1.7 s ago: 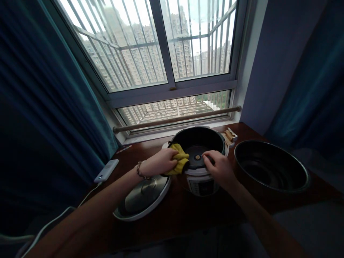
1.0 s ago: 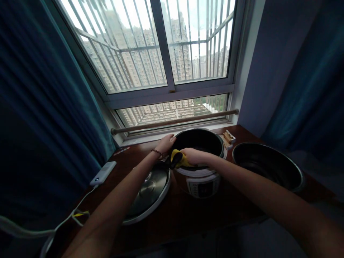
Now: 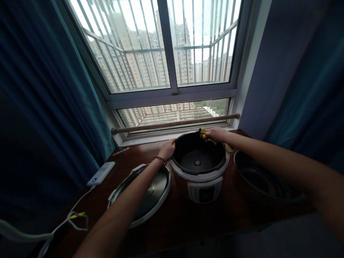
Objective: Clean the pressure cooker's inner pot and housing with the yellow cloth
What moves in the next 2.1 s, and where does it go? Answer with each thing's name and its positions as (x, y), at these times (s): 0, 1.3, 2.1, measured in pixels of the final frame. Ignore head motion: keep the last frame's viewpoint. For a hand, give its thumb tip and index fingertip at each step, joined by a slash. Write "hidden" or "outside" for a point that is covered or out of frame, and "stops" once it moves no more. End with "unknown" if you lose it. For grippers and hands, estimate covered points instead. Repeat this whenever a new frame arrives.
yellow cloth with black edging: hidden (229, 185) (237, 201)
left hand: (176, 143)/(180, 140) (182, 159)/(187, 150) (234, 229)/(234, 217)

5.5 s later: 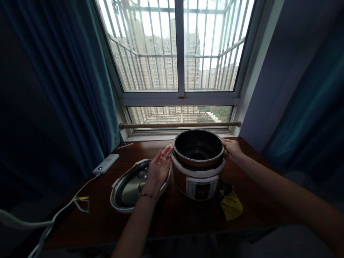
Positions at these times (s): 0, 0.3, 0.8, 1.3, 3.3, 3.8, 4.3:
pressure cooker lid: (138, 186) (138, 186) (138, 186) (138, 186) (141, 185) (125, 168) hidden
left hand: (162, 150)/(171, 146) (163, 150)/(171, 147) (164, 151)/(172, 148) (167, 154)/(173, 150) (136, 199)/(135, 191) unknown
right hand: (217, 140)/(218, 141) (217, 141)/(218, 141) (216, 144)/(218, 146) (216, 143)/(219, 147) (155, 190)/(157, 188) (144, 180)/(143, 177) (180, 161)/(169, 179)

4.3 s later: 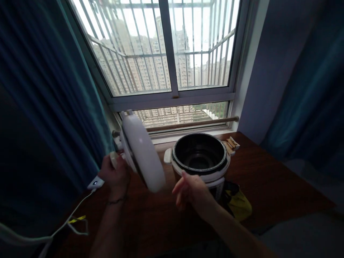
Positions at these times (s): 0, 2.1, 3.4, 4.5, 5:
right hand: (182, 170)/(172, 192) (231, 137)/(228, 133) (230, 140)/(226, 136) (239, 138)/(230, 137) (230, 142)/(226, 137)

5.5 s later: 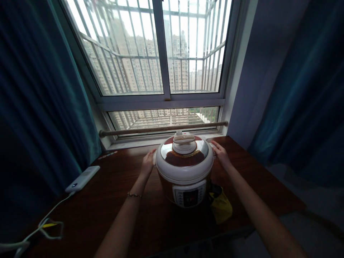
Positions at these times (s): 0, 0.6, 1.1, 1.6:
yellow cloth with black edging: (220, 204) (218, 199) (236, 192) (241, 192)
left hand: (154, 150)/(158, 150) (150, 151)/(153, 150) (218, 230)/(223, 222) (223, 187)/(223, 188)
right hand: (213, 145)/(211, 141) (216, 213)/(222, 195) (252, 191)/(248, 192) (251, 192)/(249, 187)

